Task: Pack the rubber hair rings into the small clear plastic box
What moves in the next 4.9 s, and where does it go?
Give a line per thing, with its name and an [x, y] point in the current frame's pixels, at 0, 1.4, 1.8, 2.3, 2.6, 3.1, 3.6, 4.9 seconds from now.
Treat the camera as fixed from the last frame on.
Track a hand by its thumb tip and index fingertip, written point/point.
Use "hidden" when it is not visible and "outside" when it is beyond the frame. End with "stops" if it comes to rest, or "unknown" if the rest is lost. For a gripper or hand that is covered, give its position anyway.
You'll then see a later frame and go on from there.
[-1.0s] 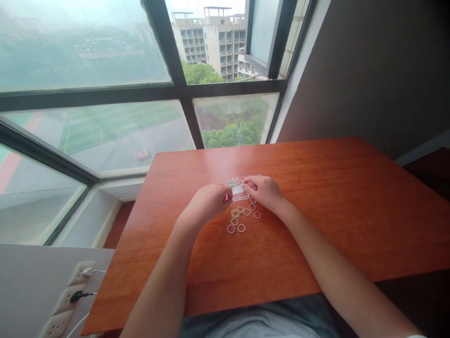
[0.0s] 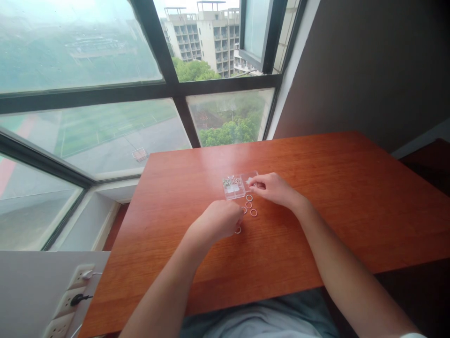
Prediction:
cream hair ring: [249, 197] [248, 198] [241, 189] hidden hidden hidden hidden hidden
left hand: [233, 226]/[235, 229] [222, 178]/[223, 176] [219, 177]/[221, 177] [219, 191]/[220, 197] [220, 195]/[221, 199] [224, 210]/[228, 213] [228, 210]/[231, 213] [230, 199]/[225, 181]
right hand: [254, 188]/[250, 189] [252, 203]/[250, 205] [246, 193]/[244, 194] [230, 183]/[230, 183] [240, 183]/[239, 183] [247, 200]/[243, 204] [243, 207]/[239, 210] [243, 197]/[239, 196]

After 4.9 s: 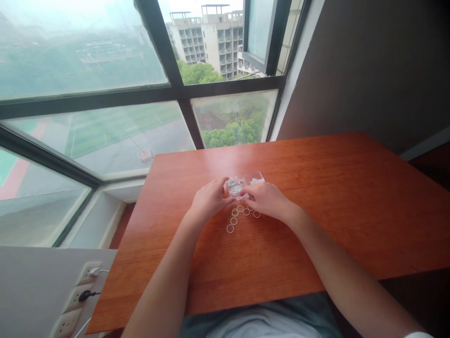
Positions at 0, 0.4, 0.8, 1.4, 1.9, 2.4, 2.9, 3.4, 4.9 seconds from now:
yellow hair ring: [235, 212] [235, 212] [235, 212] [235, 212] [235, 212] [235, 212] [234, 214] [233, 193] hidden
left hand: [233, 199]/[228, 182] [229, 198]/[225, 179] [220, 203]/[220, 208] [229, 210]/[230, 211] [228, 204]/[230, 206] [225, 189]/[226, 186] [219, 192]/[217, 197] [220, 207]/[223, 208] [226, 190]/[227, 191]
right hand: [246, 198]/[242, 197] [243, 211]/[242, 214] [243, 204]/[241, 205] [243, 191]/[241, 191] [243, 192]/[241, 192] [239, 202]/[238, 206] [239, 214]/[239, 218] [237, 194]/[235, 195] [252, 198]/[247, 201]

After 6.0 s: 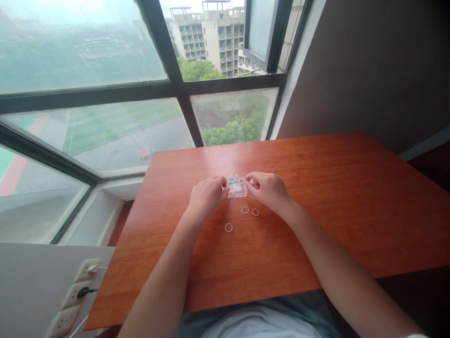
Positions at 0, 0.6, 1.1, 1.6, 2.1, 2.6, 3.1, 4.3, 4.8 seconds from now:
pink hair ring: [255, 212] [255, 212] [255, 212] [255, 212] [255, 211] [245, 182] hidden hidden hidden
left hand: [226, 189]/[224, 190] [225, 207]/[225, 211] [223, 221]/[226, 226] [237, 188]/[237, 188] [233, 187]/[234, 187] [232, 201]/[234, 204] [238, 209]/[240, 210] [236, 187]/[232, 177] [235, 200]/[231, 177]
right hand: [249, 183]/[247, 182] [253, 197]/[250, 201] [258, 201]/[254, 206] [258, 212]/[258, 211] [259, 210]/[257, 212] [248, 184]/[246, 183] [251, 183]/[248, 182] [260, 180]/[258, 179] [264, 175]/[264, 176]

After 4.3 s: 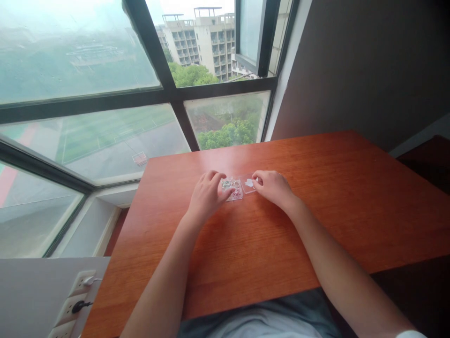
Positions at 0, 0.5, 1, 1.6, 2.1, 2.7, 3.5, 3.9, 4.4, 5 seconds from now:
left hand: [232, 190]/[227, 180] [231, 203]/[226, 180] [232, 202]/[227, 181] [233, 201]/[227, 180] [234, 201]/[228, 176] [235, 200]/[230, 178] [236, 201]/[228, 174] [237, 201]/[230, 176] [236, 200]/[231, 181] [233, 198]/[233, 187]
right hand: [256, 182]/[253, 182] [259, 177]/[260, 178] [256, 180]/[254, 173] [240, 191]/[233, 187] [238, 190]/[239, 178] [239, 189]/[239, 178] [237, 197]/[232, 184] [238, 198]/[232, 187] [238, 198]/[232, 185] [236, 195]/[233, 178]

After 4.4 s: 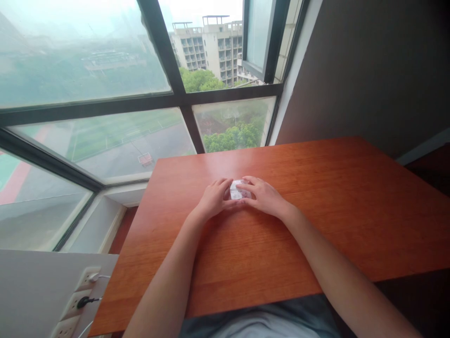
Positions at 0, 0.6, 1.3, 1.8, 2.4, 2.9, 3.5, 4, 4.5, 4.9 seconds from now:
small clear plastic box with hinged lid: [240, 191] [242, 188] [285, 174] [289, 177] stops
left hand: [240, 202]/[236, 183] [238, 200]/[237, 189] [238, 200]/[237, 192] [240, 203]/[240, 200] stops
right hand: [242, 200]/[237, 187] [240, 197]/[238, 180] [279, 175]/[280, 165] [239, 197]/[233, 189] stops

